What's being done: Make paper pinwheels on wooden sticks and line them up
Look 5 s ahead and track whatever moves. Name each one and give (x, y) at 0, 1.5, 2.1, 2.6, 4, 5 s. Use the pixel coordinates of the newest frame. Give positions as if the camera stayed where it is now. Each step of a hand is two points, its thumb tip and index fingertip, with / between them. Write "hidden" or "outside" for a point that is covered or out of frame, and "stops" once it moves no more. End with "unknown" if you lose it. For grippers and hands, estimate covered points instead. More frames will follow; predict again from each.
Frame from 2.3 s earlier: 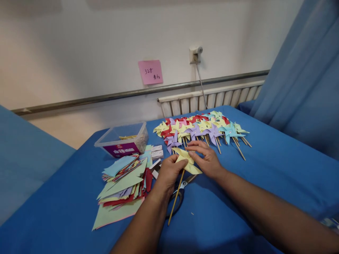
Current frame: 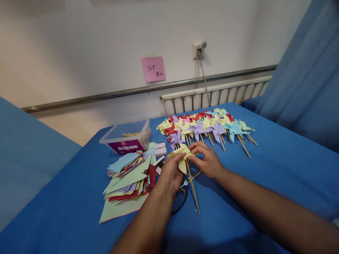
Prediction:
yellow paper pinwheel on a wooden stick: (183, 156) (184, 154) (189, 156) (192, 156) (193, 155) (184, 154)
left hand: (188, 155)/(186, 150) (184, 153)/(183, 149) (193, 155)/(192, 150) (189, 153)/(192, 150) (192, 152)/(195, 152) (188, 152)/(186, 148)
right hand: (189, 158)/(191, 157) (191, 153)/(192, 151) (196, 144)/(194, 152) (193, 153)/(192, 151) (194, 152)/(192, 149) (189, 154)/(190, 156)

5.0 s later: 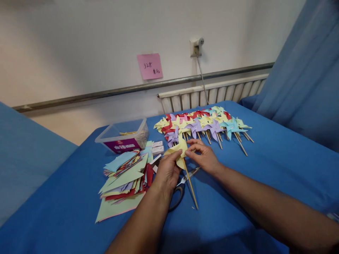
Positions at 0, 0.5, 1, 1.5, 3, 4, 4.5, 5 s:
yellow paper pinwheel on a wooden stick: (180, 152) (181, 152) (179, 151) (181, 153) (188, 155) (191, 158) (177, 149) (180, 141)
left hand: (184, 151)/(182, 146) (185, 152)/(184, 148) (182, 151)/(181, 147) (182, 152)/(182, 148) (190, 154)/(188, 152) (193, 156)/(191, 155) (178, 148)/(175, 149) (177, 144)/(177, 144)
right hand: (185, 153)/(186, 154) (186, 153)/(187, 155) (185, 159)/(188, 154) (187, 156)/(188, 152) (193, 145)/(189, 145) (198, 136)/(197, 142) (179, 169)/(183, 167) (186, 157)/(188, 159)

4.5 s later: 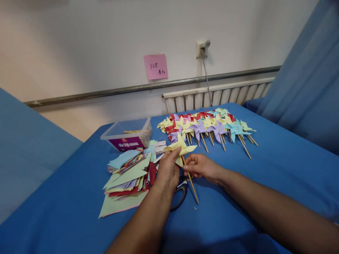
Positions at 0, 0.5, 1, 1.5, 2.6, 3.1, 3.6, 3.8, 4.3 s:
yellow paper pinwheel on a wooden stick: (181, 149) (184, 141) (182, 143) (179, 147) (170, 145) (174, 145) (194, 130) (189, 135) (188, 134)
left hand: (182, 147)/(178, 148) (182, 144)/(181, 144) (181, 143)/(181, 143) (182, 145)/(181, 145) (172, 143)/(167, 145) (175, 142)/(172, 143) (175, 145)/(174, 144) (176, 146)/(175, 145) (191, 173)/(191, 169)
right hand: (183, 169)/(186, 167) (190, 157)/(192, 159) (187, 160)/(190, 161) (185, 166)/(187, 166) (180, 175)/(184, 174) (181, 175)/(187, 176) (193, 152)/(201, 155) (193, 156)/(201, 159) (193, 155)/(200, 157)

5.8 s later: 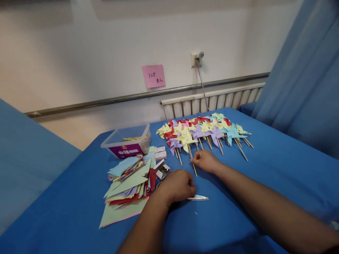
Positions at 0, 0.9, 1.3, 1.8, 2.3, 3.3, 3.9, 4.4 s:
left hand: (192, 191)/(192, 192) (193, 191)/(192, 194) (194, 190)/(193, 193) (195, 191)/(194, 193) (195, 190)/(193, 193) (195, 167)/(191, 177) (127, 172)/(126, 178) (121, 167)/(117, 173)
right hand: (191, 161)/(196, 164) (192, 162)/(196, 164) (189, 163)/(193, 166) (193, 160)/(196, 163) (192, 158)/(198, 164) (190, 161)/(197, 169) (194, 152)/(197, 160) (192, 154)/(195, 162)

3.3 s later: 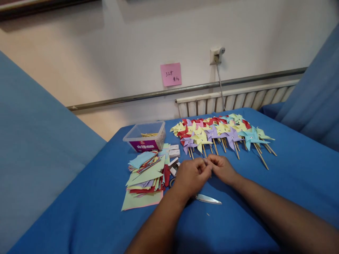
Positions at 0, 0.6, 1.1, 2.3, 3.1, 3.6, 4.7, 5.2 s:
light blue paper square: (141, 159) (145, 156) (143, 155) (203, 149) (196, 154) (191, 158) stops
left hand: (209, 168)/(205, 176) (144, 163)/(143, 168) (139, 158)/(136, 164) (187, 153)/(184, 144) (192, 154)/(192, 152) (190, 153)/(188, 151) (191, 154)/(190, 149) (191, 153)/(189, 149)
right hand: (203, 160)/(211, 169) (208, 152)/(211, 161) (206, 154)/(208, 162) (210, 149)/(209, 151) (206, 154)/(202, 159) (209, 153)/(203, 157) (202, 165)/(198, 157) (200, 169)/(196, 163)

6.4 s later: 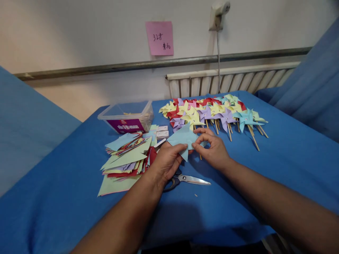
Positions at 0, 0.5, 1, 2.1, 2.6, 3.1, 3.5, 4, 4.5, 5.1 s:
light blue paper square: (184, 140) (183, 139) (182, 140) (193, 157) (190, 140) (189, 141) (181, 138) (179, 139) (183, 139) (185, 139)
left hand: (190, 145)/(186, 131) (191, 142)/(188, 132) (191, 142)/(189, 137) (189, 159)/(189, 149) (188, 143)/(182, 135) (192, 144)/(190, 148) (181, 139)/(180, 137) (181, 140)/(179, 135) (187, 142)/(185, 146) (191, 145)/(187, 150)
right hand: (193, 144)/(196, 147) (193, 144)/(195, 147) (193, 144)/(196, 148) (195, 157)/(192, 145) (192, 141)/(196, 137) (190, 142)/(194, 138) (197, 144)/(202, 122) (188, 156)/(183, 154) (191, 146)/(193, 147) (192, 145)/(195, 147)

